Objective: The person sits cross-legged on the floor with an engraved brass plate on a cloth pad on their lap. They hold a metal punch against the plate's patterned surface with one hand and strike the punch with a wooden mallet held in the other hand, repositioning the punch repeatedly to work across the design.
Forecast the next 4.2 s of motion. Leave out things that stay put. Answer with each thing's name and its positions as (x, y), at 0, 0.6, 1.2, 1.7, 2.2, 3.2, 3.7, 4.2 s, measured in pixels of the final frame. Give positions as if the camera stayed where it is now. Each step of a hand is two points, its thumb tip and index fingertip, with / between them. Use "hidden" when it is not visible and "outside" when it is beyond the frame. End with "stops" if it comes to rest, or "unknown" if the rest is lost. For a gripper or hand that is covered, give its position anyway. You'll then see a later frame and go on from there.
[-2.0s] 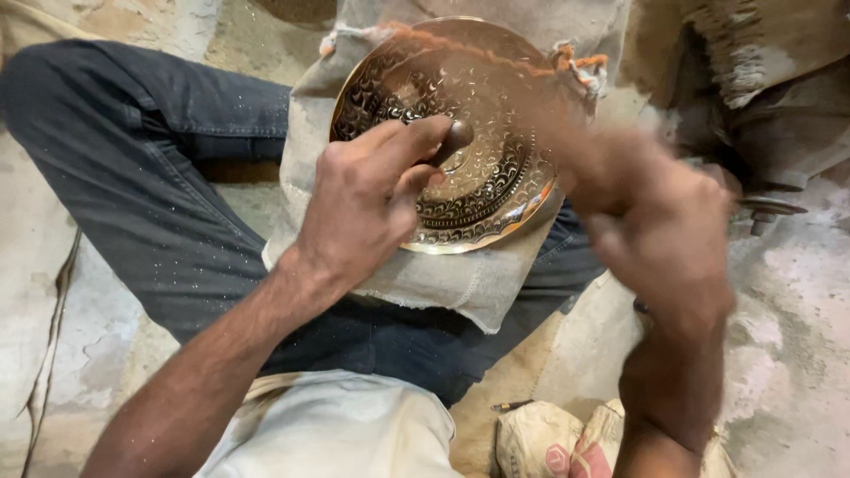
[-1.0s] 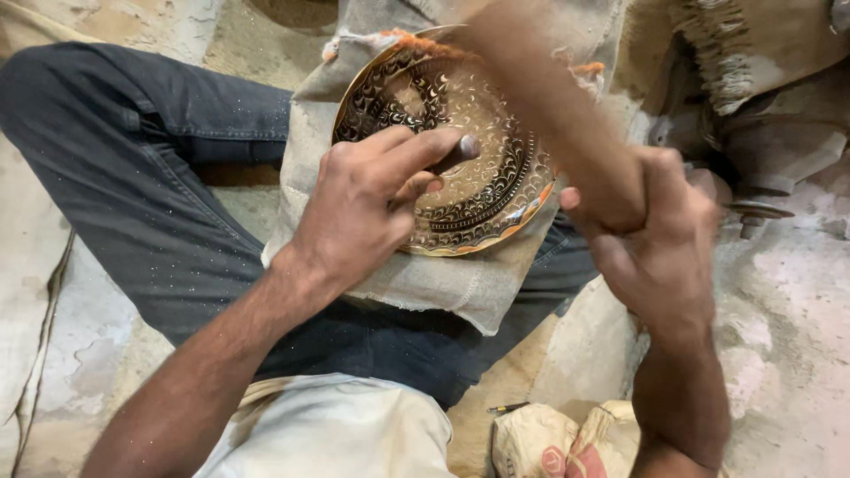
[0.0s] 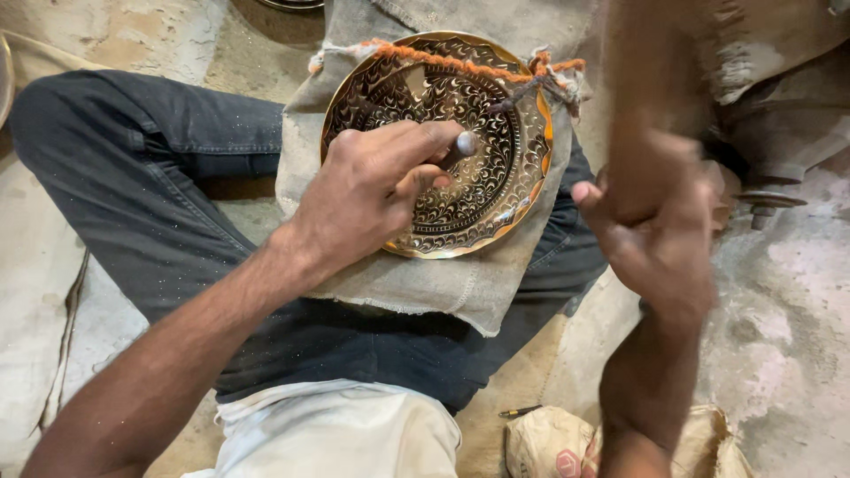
wooden mallet: (651, 93) (560, 104) (623, 94) (650, 102) (757, 118) (693, 105) (515, 150) (633, 91)
metal punch: (457, 149) (465, 146) (471, 145) (474, 146) (477, 146) (479, 148) (462, 159) hidden
left hand: (437, 176)/(462, 133) (437, 175)/(459, 136) (433, 166)/(467, 130) (439, 170)/(474, 131) (440, 171)/(475, 129) (426, 161)/(482, 127) (428, 165)/(481, 137) outside/(552, 435)
right hand: (576, 193)/(626, 147) (572, 194)/(605, 142) (563, 191)/(618, 136) (571, 198)/(609, 168) (611, 187)/(688, 127) (577, 204)/(647, 154) (546, 251)/(583, 182) (537, 198)/(590, 151)

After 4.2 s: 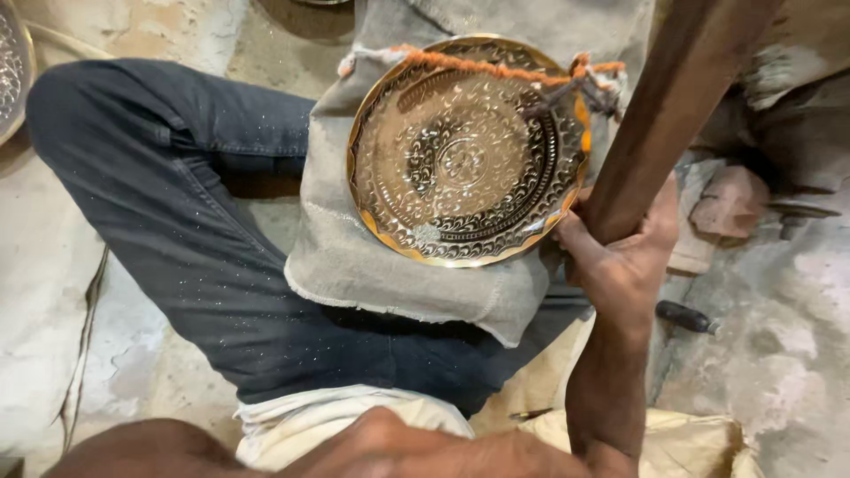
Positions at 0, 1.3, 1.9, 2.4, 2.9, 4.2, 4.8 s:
wooden mallet: (671, 106) (591, 182) (627, 215) (548, 198) (621, 202) (602, 206) (505, 181)
metal punch: hidden (472, 174) (480, 181) (478, 182) (481, 183) (470, 187) (455, 190)
left hand: outside/(596, 476) (464, 201)/(477, 164) (463, 205)/(473, 167) (461, 199)/(477, 174) (451, 199)/(478, 170) (437, 207)/(469, 175) (441, 203)/(459, 190)
right hand: (565, 211)/(622, 165) (546, 321)/(556, 287) (573, 318)/(585, 288) (554, 316)/(574, 289) (556, 328)/(574, 298) (598, 274)/(632, 214) (554, 299)/(589, 236)

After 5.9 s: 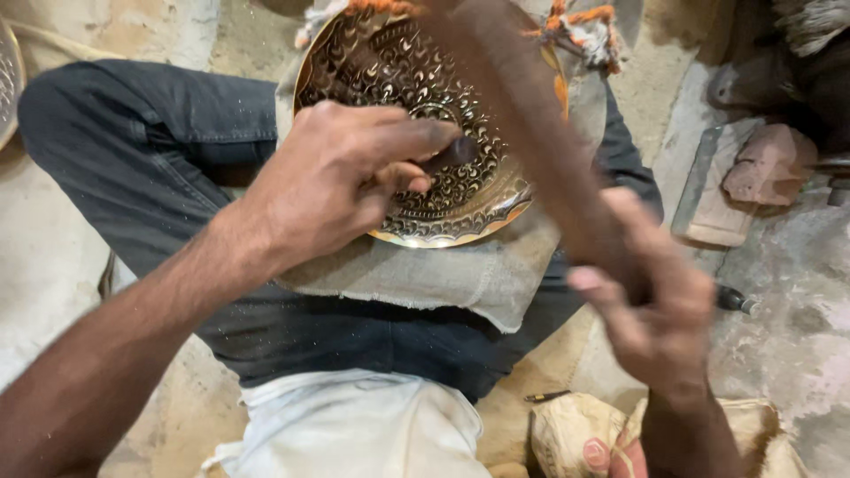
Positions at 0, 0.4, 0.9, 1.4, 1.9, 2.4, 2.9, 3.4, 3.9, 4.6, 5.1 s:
wooden mallet: (538, 139) (657, 157) (508, 158) (577, 157) (568, 129) (502, 93) (504, 100) (512, 100) (520, 119) (582, 134) (546, 189)
metal punch: (452, 153) (434, 145) (432, 148) (442, 154) (433, 144) (433, 140) (436, 142) (434, 148) (439, 147) (441, 156) (415, 147)
left hand: (398, 161)/(441, 143) (424, 174)/(449, 130) (402, 171)/(429, 148) (400, 171)/(441, 134) (421, 165)/(444, 120) (418, 168)/(422, 144) (416, 167)/(434, 131) (412, 171)/(439, 129) (411, 171)/(437, 136) (391, 180)/(441, 141) (417, 173)/(443, 144)
right hand: (566, 275)/(605, 205) (584, 306)/(607, 256) (546, 298)/(565, 254) (559, 289)/(579, 251) (583, 226)/(622, 181) (636, 164)/(639, 109) (627, 179)/(641, 111) (620, 206)/(631, 143) (608, 226)/(620, 160) (605, 255)/(631, 194) (603, 258)/(620, 202)

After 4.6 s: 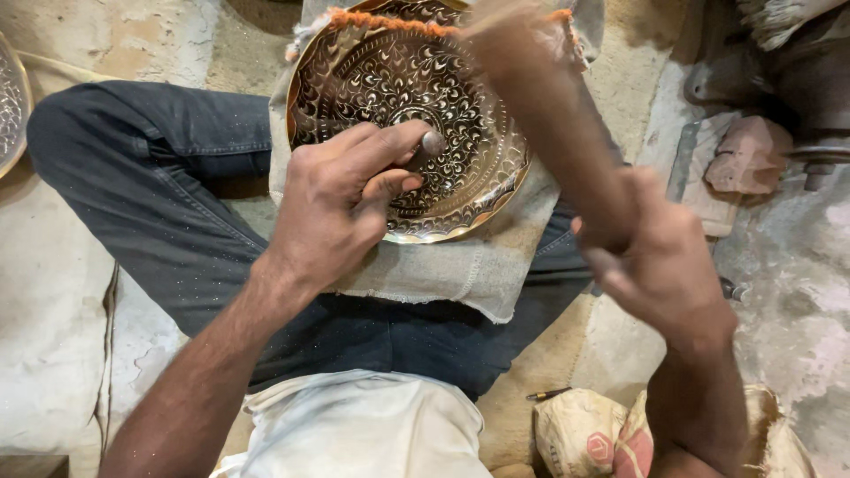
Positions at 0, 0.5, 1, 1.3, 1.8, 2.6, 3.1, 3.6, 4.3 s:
wooden mallet: (558, 126) (527, 178) (721, 81) (463, 106) (475, 109) (513, 97) (457, 106) (456, 108) (477, 80)
metal punch: (426, 149) (402, 140) (429, 136) (430, 133) (426, 144) (385, 126) (378, 141) (392, 143) (254, 82)
left hand: (382, 173)/(425, 135) (405, 165)/(427, 137) (408, 157)/(431, 115) (400, 153)/(430, 116) (394, 150)/(435, 121) (403, 156)/(410, 107) (374, 158)/(400, 104) (382, 156)/(403, 117) (306, 119)/(260, 53)
right hand: (586, 238)/(606, 179) (585, 240)/(595, 185) (586, 156)/(654, 73) (582, 175)/(562, 111) (572, 158)/(570, 107) (579, 184)/(596, 102) (587, 160)/(554, 84) (582, 145)/(562, 82) (527, 201)/(537, 147)

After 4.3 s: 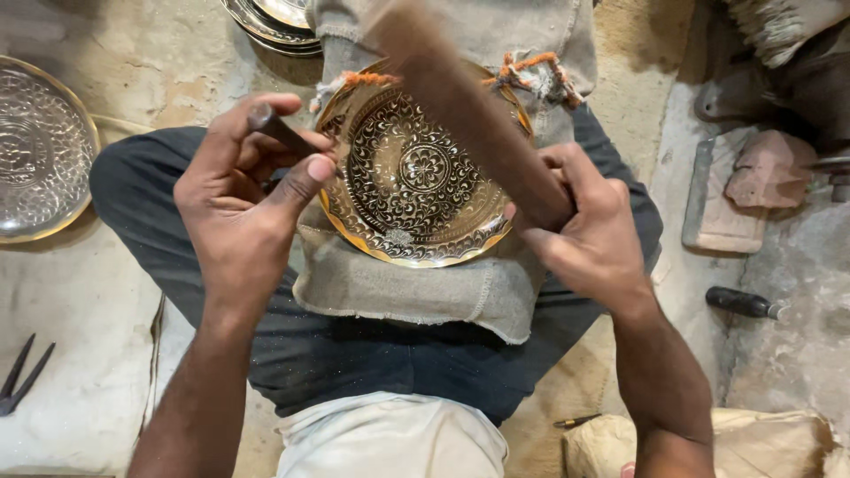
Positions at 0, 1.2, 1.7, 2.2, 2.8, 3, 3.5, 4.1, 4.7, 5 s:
wooden mallet: (471, 119) (559, 117) (527, 137) (525, 208) (630, 134) (526, 147) (552, 158) (509, 227) (719, 180) (716, 188)
metal punch: (286, 135) (420, 199) (420, 201) (417, 222) (432, 197) (434, 198) (436, 199) (435, 200) (433, 201) (439, 195)
left hand: (327, 161)/(291, 113) (412, 221)/(424, 179) (412, 228)/(416, 195) (418, 228)/(433, 200) (428, 221)/(438, 175) (428, 224)/(435, 178) (412, 221)/(438, 183) (408, 236)/(433, 207) (426, 226)/(438, 183) (432, 222)/(441, 179)
right hand: (524, 222)/(529, 174) (581, 197)/(605, 147) (610, 226)/(614, 172) (615, 249)/(611, 201) (578, 217)/(616, 157) (594, 238)/(604, 159) (596, 250)/(608, 192) (588, 279)/(591, 210) (528, 260)/(555, 219) (527, 249)/(569, 216)

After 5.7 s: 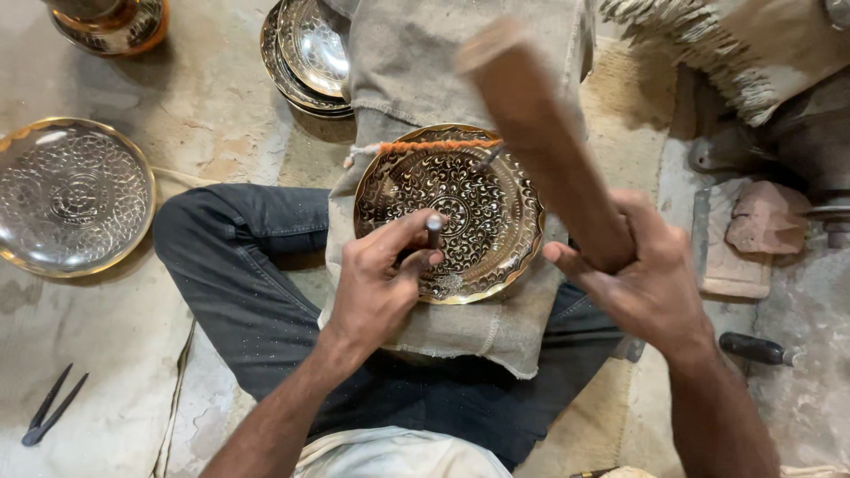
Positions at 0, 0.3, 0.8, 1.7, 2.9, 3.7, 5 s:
wooden mallet: (551, 153) (484, 189) (491, 188) (491, 202) (539, 98) (543, 166) (497, 223)
metal punch: (433, 232) (436, 230) (432, 214) (441, 227) (455, 217) (456, 224) (454, 238)
left hand: (430, 252)/(437, 213) (420, 253)/(435, 210) (425, 232)/(439, 213) (438, 247)/(440, 226) (445, 238)/(454, 209) (447, 244)/(461, 213) (441, 243)/(458, 219)
right hand: (552, 253)/(589, 203) (587, 240)/(575, 184) (591, 238)/(573, 176) (592, 267)/(579, 200) (553, 234)/(580, 189) (574, 263)/(592, 215) (584, 284)/(583, 235)

